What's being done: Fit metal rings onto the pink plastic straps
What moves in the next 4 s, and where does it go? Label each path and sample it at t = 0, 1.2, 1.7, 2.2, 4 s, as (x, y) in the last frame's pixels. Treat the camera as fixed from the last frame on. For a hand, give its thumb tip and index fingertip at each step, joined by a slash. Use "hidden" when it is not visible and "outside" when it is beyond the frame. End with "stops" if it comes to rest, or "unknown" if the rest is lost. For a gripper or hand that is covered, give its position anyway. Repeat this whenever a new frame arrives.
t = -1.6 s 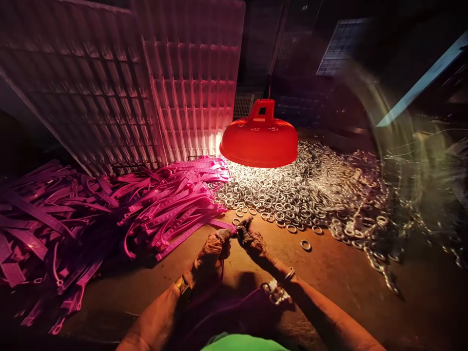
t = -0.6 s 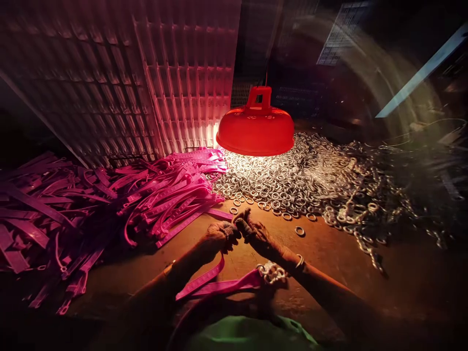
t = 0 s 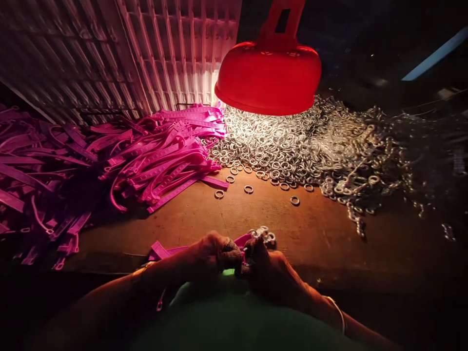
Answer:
pink plastic strap: (165, 253) (244, 246) hidden hidden hidden
pink plastic strap: hidden hidden (172, 139) (171, 129) hidden
left hand: (250, 254)/(230, 272) (246, 235)/(245, 235) (170, 140)/(169, 136) (167, 136)/(169, 132) unknown
right hand: (241, 266)/(241, 253) (311, 186)/(308, 185) unknown

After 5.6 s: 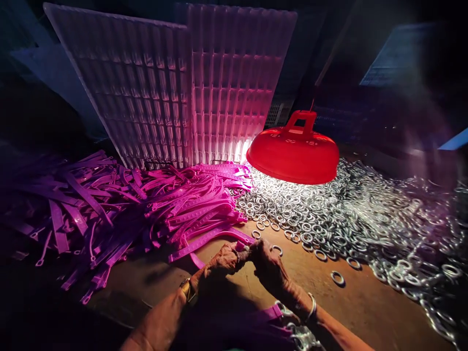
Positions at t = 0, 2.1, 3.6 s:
pink plastic strap: (205, 239) (206, 263) (205, 273)
left hand: (255, 254)/(247, 258) (268, 325)/(247, 338) outside
right hand: (257, 262)/(250, 254) (267, 348)/(260, 341) outside

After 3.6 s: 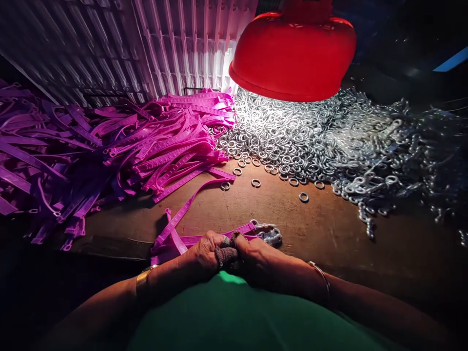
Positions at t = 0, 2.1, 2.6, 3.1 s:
pink plastic strap: (183, 210) (226, 189) (213, 183) (214, 180)
left hand: (246, 256)/(235, 267) (228, 204)/(224, 205) (224, 185)/(218, 189) (226, 179)/(221, 184)
right hand: (243, 264)/(238, 259) (226, 204)/(225, 198) (258, 120)/(257, 121) (258, 127)/(255, 124)

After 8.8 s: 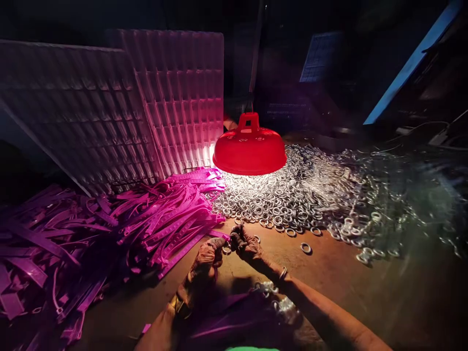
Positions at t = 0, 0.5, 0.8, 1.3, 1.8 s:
pink plastic strap: hidden (217, 286) (219, 287) outside (174, 339)

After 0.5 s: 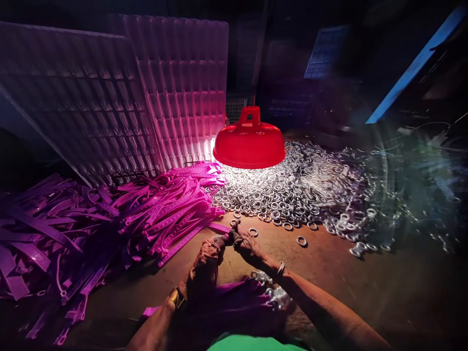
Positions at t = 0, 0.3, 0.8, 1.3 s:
pink plastic strap: (216, 273) (217, 274) (186, 338) (174, 319)
right hand: (229, 232)/(231, 238) (229, 238)/(225, 242) (250, 315)/(245, 299) (249, 335)/(249, 321)

